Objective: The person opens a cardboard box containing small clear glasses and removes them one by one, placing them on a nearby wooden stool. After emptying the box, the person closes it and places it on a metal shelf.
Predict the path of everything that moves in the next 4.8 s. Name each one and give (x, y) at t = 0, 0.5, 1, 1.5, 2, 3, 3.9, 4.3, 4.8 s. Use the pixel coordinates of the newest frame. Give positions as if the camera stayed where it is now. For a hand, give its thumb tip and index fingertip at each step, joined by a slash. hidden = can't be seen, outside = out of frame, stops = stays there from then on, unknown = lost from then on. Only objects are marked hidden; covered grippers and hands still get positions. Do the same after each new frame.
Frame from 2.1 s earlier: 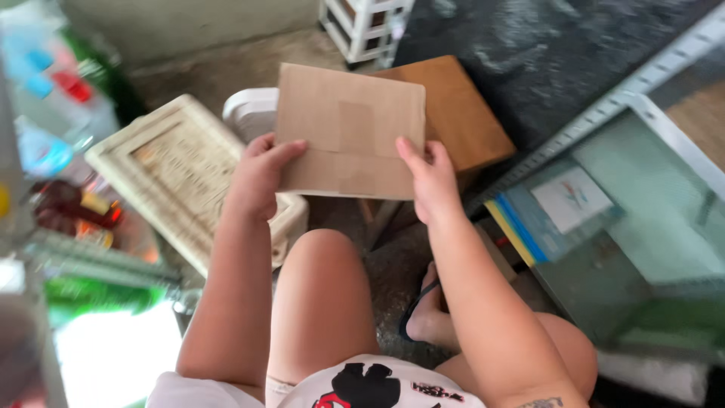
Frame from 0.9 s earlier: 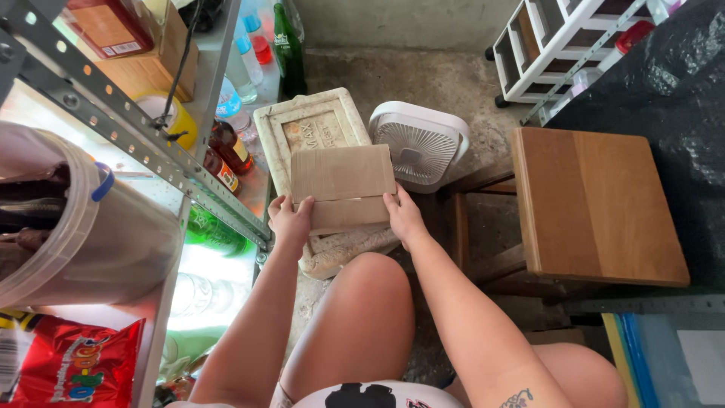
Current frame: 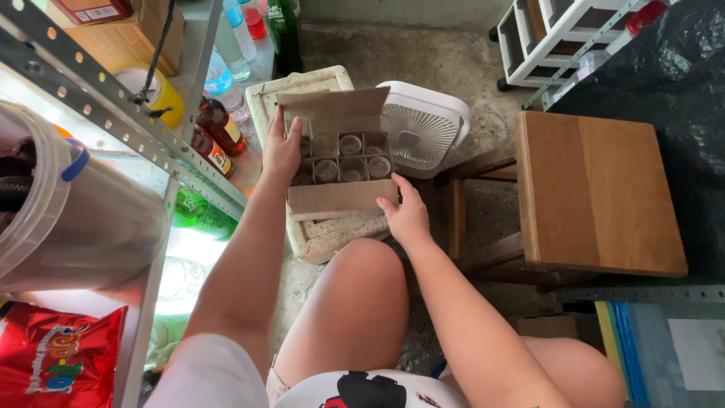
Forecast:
cardboard box with dividers: (339, 168) (339, 168) (338, 165) (335, 156) (335, 153) (335, 153) (337, 162) stops
left hand: (299, 118)/(279, 106) (306, 105)/(295, 118) (288, 166)/(272, 162) (310, 191)/(283, 178) (310, 198)/(287, 184) (307, 184)/(293, 183) (295, 212)/(306, 237) (332, 288)/(325, 275) (342, 278)/(349, 266)
right hand: (379, 200)/(394, 176) (380, 200)/(394, 175) (385, 198)/(398, 188) (387, 182)/(394, 170) (387, 175)/(392, 162) (391, 157)/(393, 156) (412, 208)/(408, 206) (433, 231)/(411, 246) (453, 238)/(439, 243)

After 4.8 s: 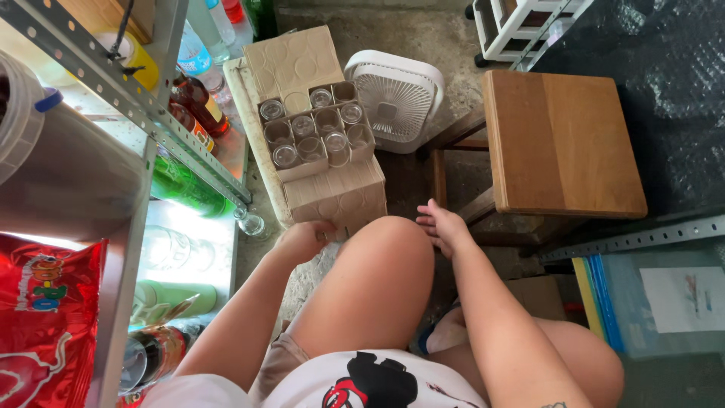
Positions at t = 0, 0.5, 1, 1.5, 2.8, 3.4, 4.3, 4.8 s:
small clear glass: (359, 137) (359, 137) (359, 137) (361, 138) (457, 96) (592, 93) (614, 95) (626, 88)
left hand: (326, 241)/(332, 232) (298, 190)/(297, 183) (338, 159)/(330, 135) (354, 152)/(343, 135) (452, 101)/(450, 75) (583, 102)/(579, 86) (614, 104)/(615, 84) (559, 101)/(564, 88)
right hand: (431, 199)/(419, 208) (396, 187)/(398, 183) (357, 147)/(365, 127) (364, 154)/(366, 126) (448, 117)/(470, 80) (584, 102)/(621, 78) (607, 99)/(647, 88) (630, 83)/(646, 81)

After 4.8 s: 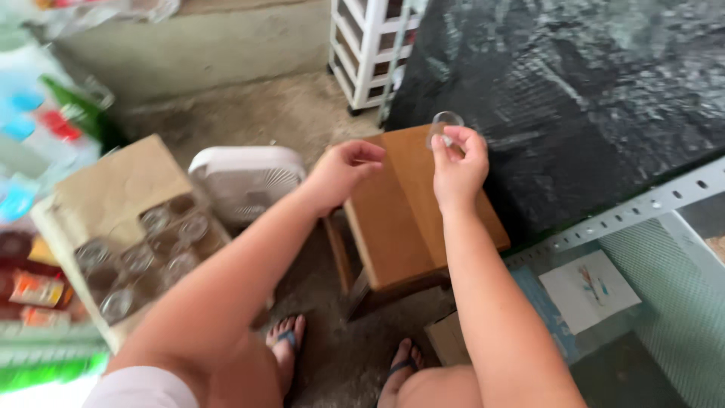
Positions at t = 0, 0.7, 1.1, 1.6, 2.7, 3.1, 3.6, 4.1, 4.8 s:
small clear glass: (181, 269) (181, 269) (181, 269) (183, 275) (176, 267) (203, 228) (330, 183) (431, 178) (458, 158)
left hand: (380, 168)/(382, 153) (147, 287)/(141, 274) (172, 298)/(155, 273) (176, 290)/(164, 272) (159, 273)/(160, 259) (174, 228)/(198, 254) (325, 182)/(325, 190) (440, 193)/(419, 162) (456, 172)/(447, 153)
right hand: (436, 136)/(448, 132) (237, 235)/(236, 229) (205, 274)/(199, 262) (182, 292)/(178, 264) (161, 291)/(166, 268) (186, 255)/(205, 206) (317, 212)/(346, 179) (425, 192)/(446, 175) (449, 173)/(470, 158)

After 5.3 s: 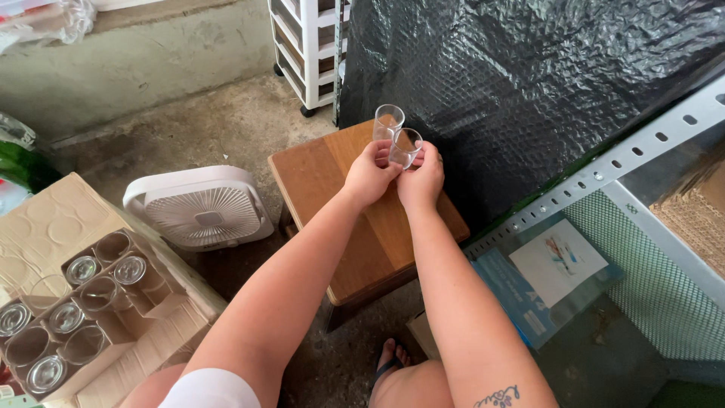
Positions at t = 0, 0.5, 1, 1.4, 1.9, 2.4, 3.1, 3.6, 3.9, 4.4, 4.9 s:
small clear glass: (133, 271) (133, 271) (133, 271) (133, 271) (133, 271) (133, 271) (131, 273) (131, 274) (124, 266) (184, 244) (344, 213)
left hand: (403, 168)/(393, 146) (402, 166)/(392, 140) (383, 168)/(370, 141) (261, 217)/(258, 198) (59, 334)/(46, 322) (106, 304)/(99, 294) (127, 288)/(117, 272) (114, 286)/(113, 276) (101, 282)/(104, 276) (154, 257)/(192, 265) (353, 236)/(328, 205)
right hand: (396, 164)/(416, 143) (390, 164)/(418, 142) (409, 172)/(431, 152) (326, 188)/(333, 174) (160, 286)/(153, 279) (138, 299)/(135, 280) (135, 291)/(137, 262) (120, 296)/(126, 270) (104, 292)/(122, 262) (180, 258)/(202, 217) (344, 239)/(361, 198)

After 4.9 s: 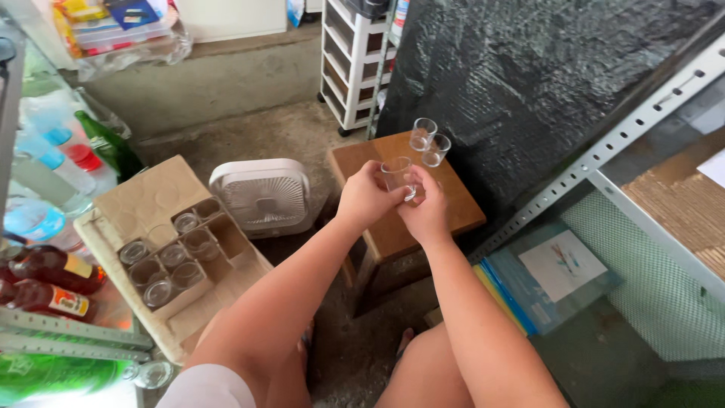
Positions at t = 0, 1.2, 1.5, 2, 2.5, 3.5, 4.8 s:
small clear glass: (399, 179) (446, 170) stops
small clear glass: (199, 243) (199, 243) (199, 243) (199, 243) (199, 243) (199, 243) (185, 247)
left hand: (408, 191)/(388, 173) (449, 180)/(438, 163) (451, 180)/(437, 163) (448, 184)/(431, 169) (370, 200)/(367, 188) (181, 261)/(166, 250) (188, 261)/(170, 244)
right hand: (396, 200)/(411, 170) (444, 181)/(455, 167) (446, 183)/(458, 166) (444, 188)/(465, 168) (389, 177)/(392, 172) (209, 257)/(204, 242) (191, 263)/(192, 235)

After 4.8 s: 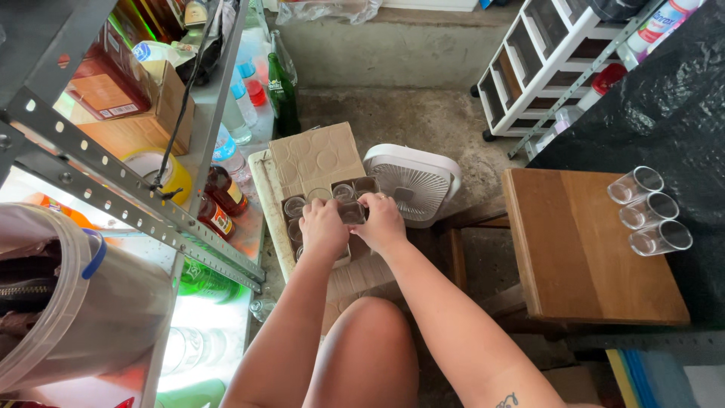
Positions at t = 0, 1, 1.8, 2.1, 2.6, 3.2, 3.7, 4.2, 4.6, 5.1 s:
small clear glass: (350, 214) (506, 188) (591, 187) (603, 182) (612, 177) (616, 178) (602, 177) stops
left hand: (350, 229)/(339, 207) (504, 209)/(490, 180) (599, 197)/(581, 181) (612, 193)/(593, 177) (618, 192)/(601, 173) (615, 195)/(597, 172) (543, 193)/(536, 179) (332, 225)/(326, 217) (321, 254)/(316, 234) (328, 261)/(323, 237)
right hand: (353, 232)/(360, 206) (492, 206)/(527, 185) (587, 195)/(609, 188) (591, 194)/(619, 186) (594, 193)/(627, 186) (603, 191)/(621, 192) (531, 188)/(537, 182) (388, 235)/(392, 224) (358, 242)/(356, 229) (347, 255)/(341, 236)

